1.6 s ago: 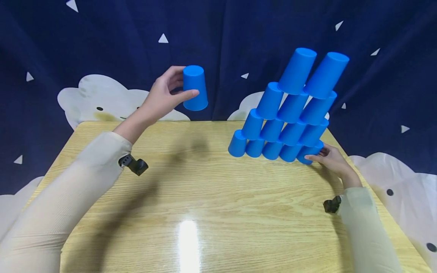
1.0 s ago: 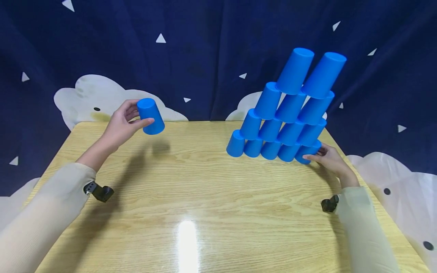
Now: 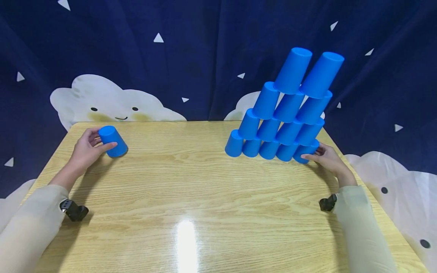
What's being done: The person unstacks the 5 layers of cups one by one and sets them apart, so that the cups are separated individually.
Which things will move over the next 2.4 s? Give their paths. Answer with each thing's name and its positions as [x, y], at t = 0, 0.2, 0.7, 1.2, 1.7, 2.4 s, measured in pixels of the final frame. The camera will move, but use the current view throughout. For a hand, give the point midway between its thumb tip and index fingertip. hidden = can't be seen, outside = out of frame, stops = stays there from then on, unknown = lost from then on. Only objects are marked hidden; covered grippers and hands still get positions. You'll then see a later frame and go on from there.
left hand: [111, 134] [108, 136] [108, 137] [110, 131] [108, 108] [164, 81]

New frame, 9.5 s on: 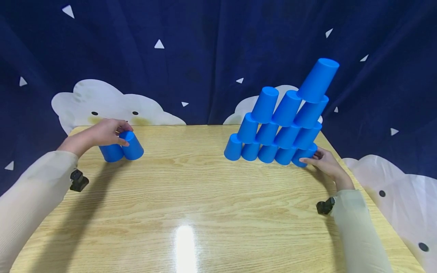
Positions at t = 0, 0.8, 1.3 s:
left hand: [133, 137] [142, 130] [169, 119]

